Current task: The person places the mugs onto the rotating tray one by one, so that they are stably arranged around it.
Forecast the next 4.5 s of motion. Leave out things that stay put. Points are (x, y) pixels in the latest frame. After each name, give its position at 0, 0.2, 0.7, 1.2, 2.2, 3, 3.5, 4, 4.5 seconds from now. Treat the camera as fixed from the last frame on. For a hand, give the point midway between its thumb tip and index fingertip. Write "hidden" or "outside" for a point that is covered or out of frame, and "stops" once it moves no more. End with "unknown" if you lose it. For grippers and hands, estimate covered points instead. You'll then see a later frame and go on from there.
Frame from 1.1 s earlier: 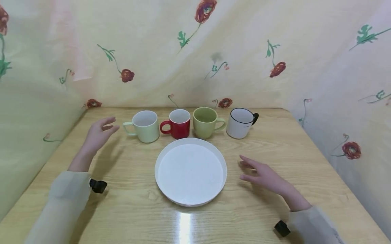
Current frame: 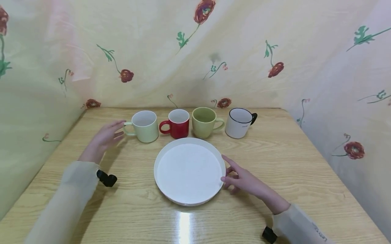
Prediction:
pale mint green mug: (145, 127) (145, 127) (144, 128) (144, 129) (144, 129) (140, 131) (145, 132) (152, 130) (162, 132)
left hand: (132, 121) (133, 124) (134, 130) (136, 132) (137, 132) (130, 133) (134, 133) (140, 132) (151, 134)

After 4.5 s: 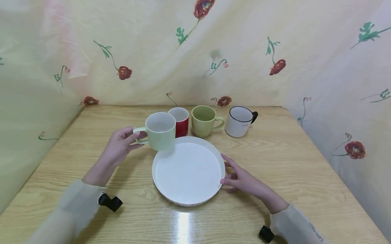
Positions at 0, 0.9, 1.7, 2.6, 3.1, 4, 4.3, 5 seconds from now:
pale mint green mug: (161, 131) (181, 138) (184, 142) (183, 143) (186, 143) stops
left hand: (149, 133) (169, 138) (173, 141) (171, 143) (174, 139) (174, 138) (172, 134) (166, 119)

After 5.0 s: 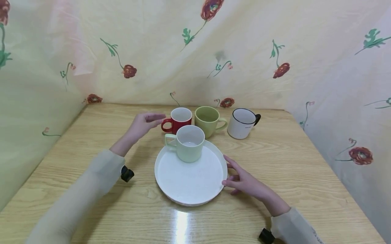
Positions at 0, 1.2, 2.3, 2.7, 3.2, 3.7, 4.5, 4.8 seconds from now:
red mug with white interior: (180, 119) (180, 119) (180, 119) (179, 119) (163, 113) (156, 120) (152, 131) (154, 132)
left hand: (170, 118) (173, 124) (175, 122) (173, 122) (157, 114) (148, 120) (143, 132) (145, 133)

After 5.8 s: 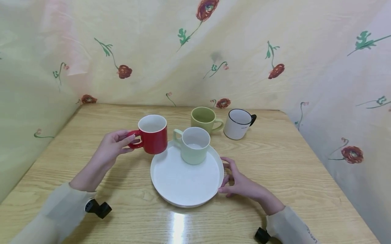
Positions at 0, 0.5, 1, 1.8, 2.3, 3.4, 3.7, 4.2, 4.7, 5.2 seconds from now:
pale mint green mug: (195, 145) (197, 146) (197, 146) (199, 147) (201, 148) (206, 152) stops
red mug with white interior: (153, 134) (160, 136) (165, 139) (172, 142) (174, 144) (177, 147) stops
left hand: (144, 134) (151, 137) (156, 140) (163, 143) (164, 145) (168, 150) stops

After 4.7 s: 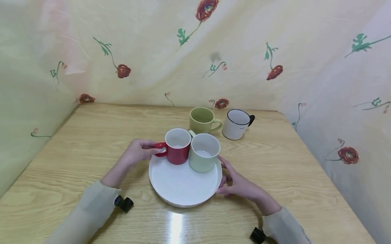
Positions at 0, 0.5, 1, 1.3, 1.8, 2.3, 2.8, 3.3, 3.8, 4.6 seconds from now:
pale mint green mug: (204, 152) (204, 152) (204, 152) (199, 148) (195, 146) (194, 145) (193, 144) (191, 145) (181, 143) (179, 143)
red mug with white interior: (177, 146) (176, 146) (176, 146) (171, 149) (167, 153) (166, 155) (167, 154) (166, 156) (164, 165) (165, 169)
olive green mug: (202, 121) (202, 121) (202, 121) (202, 121) (202, 121) (202, 121) (202, 120) (203, 121) (205, 125) (214, 126)
left hand: (167, 148) (166, 150) (165, 150) (163, 156) (161, 158) (161, 154) (163, 156) (162, 157) stops
right hand: (224, 173) (224, 172) (225, 172) (231, 159) (233, 130) (228, 119) (225, 124) (224, 127) (226, 129) (237, 131)

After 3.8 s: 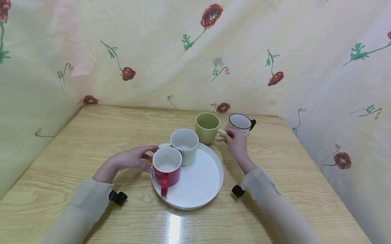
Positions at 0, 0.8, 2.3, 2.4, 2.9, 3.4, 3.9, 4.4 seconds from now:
pale mint green mug: (184, 146) (181, 145) (172, 149) stops
red mug with white interior: (167, 167) (168, 171) (175, 180) stops
olive green mug: (207, 128) (217, 130) (205, 142) (205, 142) (201, 143) stops
right hand: (228, 133) (239, 134) (231, 145) (230, 146) (226, 147) (223, 149) stops

